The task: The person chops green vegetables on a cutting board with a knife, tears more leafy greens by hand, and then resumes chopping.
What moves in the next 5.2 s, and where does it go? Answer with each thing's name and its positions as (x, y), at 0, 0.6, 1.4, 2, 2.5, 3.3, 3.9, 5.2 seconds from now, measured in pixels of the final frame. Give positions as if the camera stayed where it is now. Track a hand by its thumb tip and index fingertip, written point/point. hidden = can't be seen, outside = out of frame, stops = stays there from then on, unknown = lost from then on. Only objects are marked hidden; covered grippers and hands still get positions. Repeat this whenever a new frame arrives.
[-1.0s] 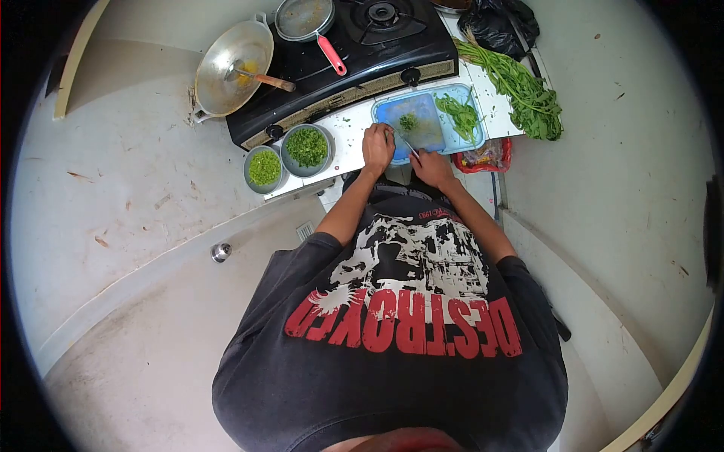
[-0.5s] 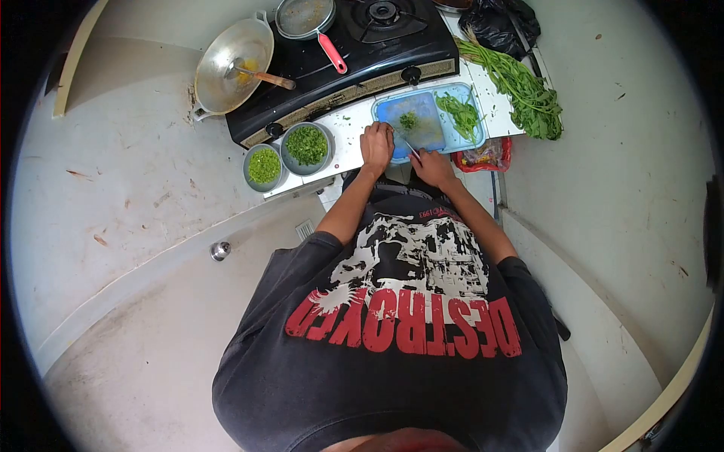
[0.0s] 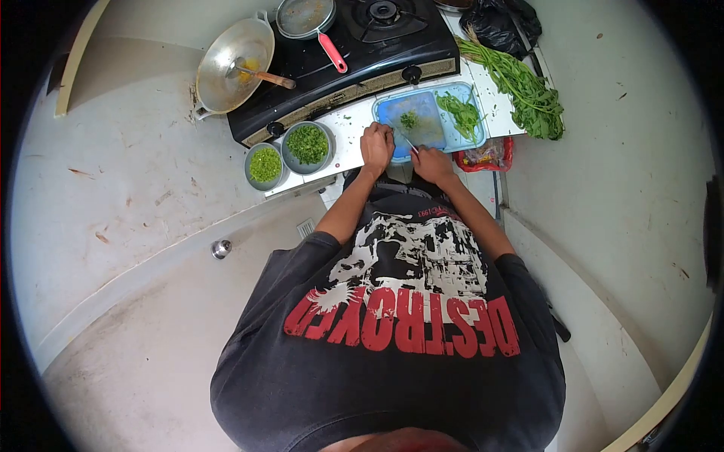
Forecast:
right hand: (412, 153)/(422, 156) (406, 152)/(417, 155) (404, 151)/(415, 154) (407, 155)/(418, 158) (414, 153)/(425, 156) (415, 155)/(426, 158) (410, 151)/(421, 151) (398, 146)/(411, 148)

